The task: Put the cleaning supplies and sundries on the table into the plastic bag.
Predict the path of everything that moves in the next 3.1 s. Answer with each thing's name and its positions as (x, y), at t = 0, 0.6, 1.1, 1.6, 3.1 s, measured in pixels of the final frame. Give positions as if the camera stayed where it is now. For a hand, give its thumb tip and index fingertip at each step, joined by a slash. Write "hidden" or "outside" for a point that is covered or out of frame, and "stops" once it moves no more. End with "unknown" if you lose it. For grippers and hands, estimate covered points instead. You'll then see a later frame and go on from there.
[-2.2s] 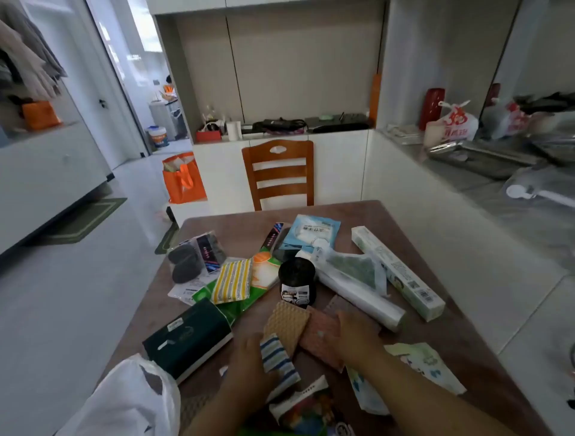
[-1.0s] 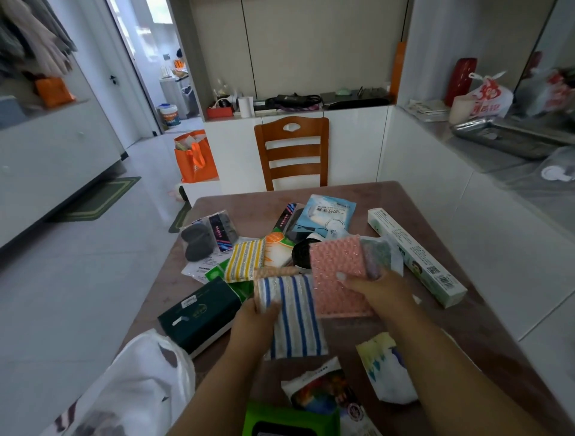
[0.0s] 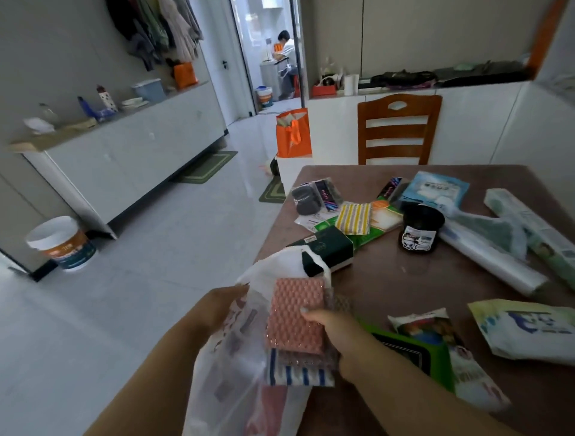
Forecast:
white plastic shopping bag: (243, 360) (241, 330) (267, 315) stops
pink sponge: (297, 314) (283, 324) stops
green wet wipes pack: (409, 358) (394, 369) (424, 342) (425, 350) (386, 338)
white packet with colorful print: (449, 352) (437, 326) (484, 397) (482, 402) (428, 406)
yellow and white wipes pack: (526, 330) (526, 330) (526, 330) (526, 330) (437, 334)
left hand: (251, 286)/(255, 305) (345, 278)/(333, 302) (423, 305)/(423, 322) (422, 311)/(433, 323) (388, 293)/(427, 311)
right hand: (291, 309)/(293, 313) (385, 385)/(395, 329) (436, 307)/(427, 322) (458, 287)/(433, 312) (442, 327)/(430, 326)

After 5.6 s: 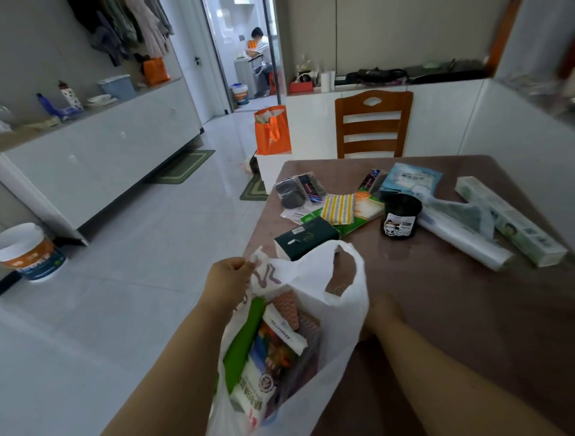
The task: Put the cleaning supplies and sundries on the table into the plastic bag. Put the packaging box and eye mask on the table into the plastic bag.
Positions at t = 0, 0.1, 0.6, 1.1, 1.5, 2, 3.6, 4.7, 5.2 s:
white plastic shopping bag: (287, 342) (285, 337) (282, 340) (272, 347) (310, 327) (404, 313) (380, 306) stops
gold scouring sponge: hidden (365, 333) (449, 224) (301, 329) (301, 329) hidden hidden hidden hidden
yellow striped sponge: (339, 209) (339, 209) (339, 209) (339, 209) (339, 209) (339, 209) (337, 207) (342, 196) (340, 216)
green and orange flat packet: (353, 217) (353, 217) (353, 217) (353, 217) (353, 217) (353, 217) (353, 217) (335, 221) (341, 231)
packaged black eye mask: (295, 192) (295, 192) (295, 192) (295, 192) (295, 192) (295, 192) (295, 192) (302, 173) (341, 197)
packaged black eye mask: hidden hidden hidden hidden hidden hidden hidden (310, 196) (307, 183)
left hand: (257, 256)/(253, 281) (258, 257)/(255, 281) (254, 257)/(254, 280) (243, 278)/(240, 284) (282, 321)/(265, 308) (365, 165)/(364, 179) (329, 202)/(322, 206) (298, 175)/(295, 174) (311, 189)/(299, 197)
right hand: (360, 310)/(367, 310) (361, 311)/(368, 315) (479, 238)/(485, 233) (331, 245)/(324, 262) (410, 229)/(394, 229) outside (349, 199)/(359, 213) (339, 194)/(347, 200) (343, 202)/(354, 206)

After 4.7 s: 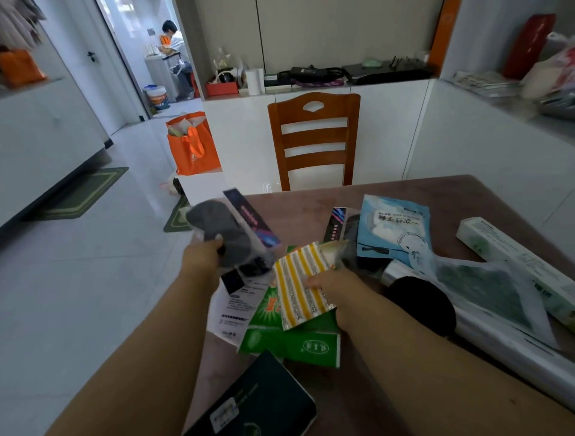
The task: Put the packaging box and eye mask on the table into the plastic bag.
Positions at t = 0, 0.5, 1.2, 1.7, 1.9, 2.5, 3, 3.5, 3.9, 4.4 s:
yellow striped sponge: (304, 285) (305, 324) (311, 330) (308, 322) (310, 301) (403, 355) outside hidden hidden hidden
green and orange flat packet: (296, 331) (310, 347) (312, 351) (311, 348) (310, 329) (436, 417) outside outside hidden hidden
packaged black eye mask: (229, 234) (301, 275) (308, 276) (307, 273) (313, 248) (481, 212) outside hidden hidden hidden
packaged black eye mask: (247, 272) (240, 248) (245, 264) (224, 245) (185, 182) (359, 248) outside hidden hidden outside
flat white labeled packet: (235, 310) (235, 310) (245, 314) (240, 297) (229, 230) (448, 312) hidden hidden hidden hidden
left hand: (222, 241)/(217, 236) (248, 261)/(230, 273) (242, 284)/(224, 287) (226, 272)/(210, 265) (199, 216)/(208, 209) (359, 293)/(363, 270) unknown
right hand: (297, 278)/(310, 279) (306, 290)/(324, 288) (322, 289)/(344, 281) (313, 287)/(332, 281) (323, 267)/(340, 260) (492, 254)/(439, 253) outside unknown

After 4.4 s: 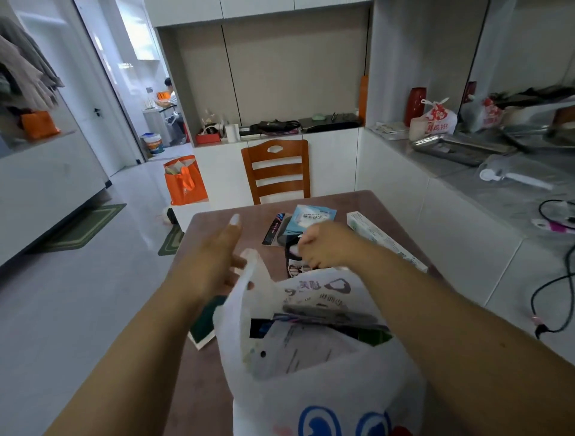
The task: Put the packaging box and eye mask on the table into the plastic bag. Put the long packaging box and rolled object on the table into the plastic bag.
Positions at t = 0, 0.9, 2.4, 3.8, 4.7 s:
white plastic shopping bag: (319, 364) hidden hidden hidden (315, 311)
packaged black eye mask: (277, 229) (277, 229) (277, 229) (294, 183) (297, 193)
light blue glove packet: (311, 218) (311, 218) (307, 225) (265, 236) (302, 201)
clear packet of green items: (350, 250) (344, 253) (264, 245) (241, 256) (279, 249)
left hand: (235, 213)/(245, 230) (288, 229)/(287, 235) (250, 229)/(259, 232) (249, 234)/(250, 232) (260, 192)/(258, 199)
right hand: (294, 250)/(298, 253) (307, 249)/(324, 248) (314, 232)/(320, 234) (301, 182)/(302, 188) (300, 186)/(303, 187)

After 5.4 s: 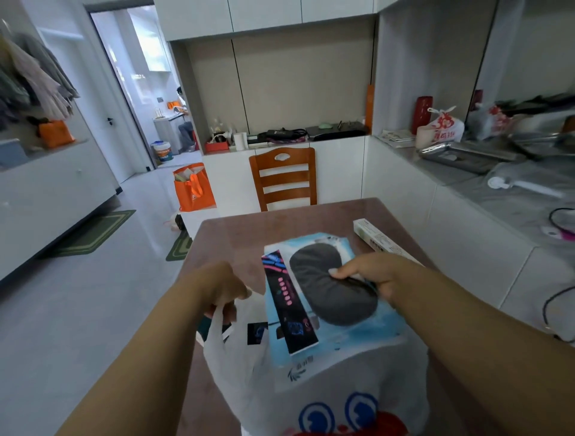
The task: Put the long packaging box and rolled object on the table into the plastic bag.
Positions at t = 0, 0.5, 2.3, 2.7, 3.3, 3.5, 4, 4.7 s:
white plastic shopping bag: (323, 382) (327, 390) (303, 334) (303, 334) (327, 360) (325, 361) (300, 330) (320, 343)
packaged black eye mask: (319, 289) (312, 317) (324, 307) stops
light blue glove packet: (332, 310) (322, 337) (355, 320) stops
clear packet of green items: (305, 369) (297, 353) hidden hidden hidden hidden hidden hidden
dark green tissue pack: (203, 329) (203, 329) hidden (270, 220) (288, 321) (264, 263) stops
black garbage bag roll: (308, 268) (308, 268) (308, 268) (308, 268) (308, 268) (308, 268) (306, 266) (312, 227)
left hand: (247, 290)/(240, 297) (239, 259)/(243, 259) unknown
right hand: (329, 280)/(331, 282) (333, 325)/(337, 336) (286, 226)/(282, 249) (280, 191)/(293, 201) (300, 313)/(320, 304) (299, 289)/(316, 295) (294, 256)/(305, 240) (305, 219)/(313, 203)

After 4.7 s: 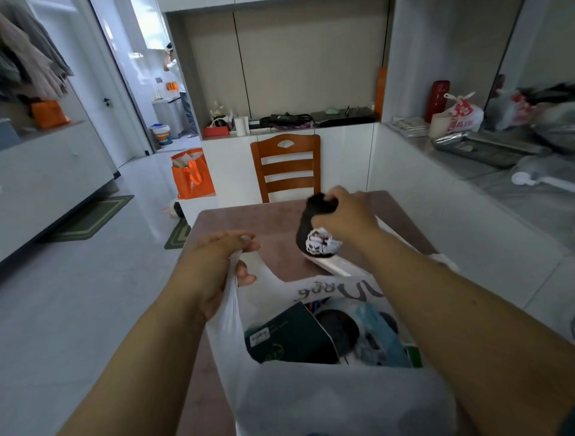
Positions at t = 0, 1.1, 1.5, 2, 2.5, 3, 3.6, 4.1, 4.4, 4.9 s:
white plastic shopping bag: (328, 364) (327, 346) (298, 255) (290, 281) (287, 267) stops
black garbage bag roll: (320, 227) (326, 260) stops
white plastic wrap roll: (341, 266) (341, 266) (341, 266) (341, 266) (341, 266) (385, 268) (370, 259) (380, 259) (397, 254) (432, 250)
long white and green box: (395, 236) (395, 236) (395, 236) (395, 236) (395, 236) (404, 240) (410, 239) (414, 251) (427, 230) (490, 239)
left hand: (245, 236)/(253, 234) (223, 204)/(236, 190) (213, 158)/(219, 143) (225, 201)/(227, 190) (266, 173)/(262, 165) (407, 249)/(423, 259) (383, 236)/(371, 255) (400, 245)/(383, 248) (418, 241)/(402, 238) (448, 218)/(444, 228)
right hand: (313, 219)/(322, 200) (369, 188)/(374, 152) (365, 157)/(382, 104) (337, 212)/(341, 186) (360, 165)/(358, 176) (404, 255)/(400, 258) (395, 266)/(396, 261) (416, 262)/(419, 255) (431, 246)/(441, 244) (486, 219)/(454, 231)

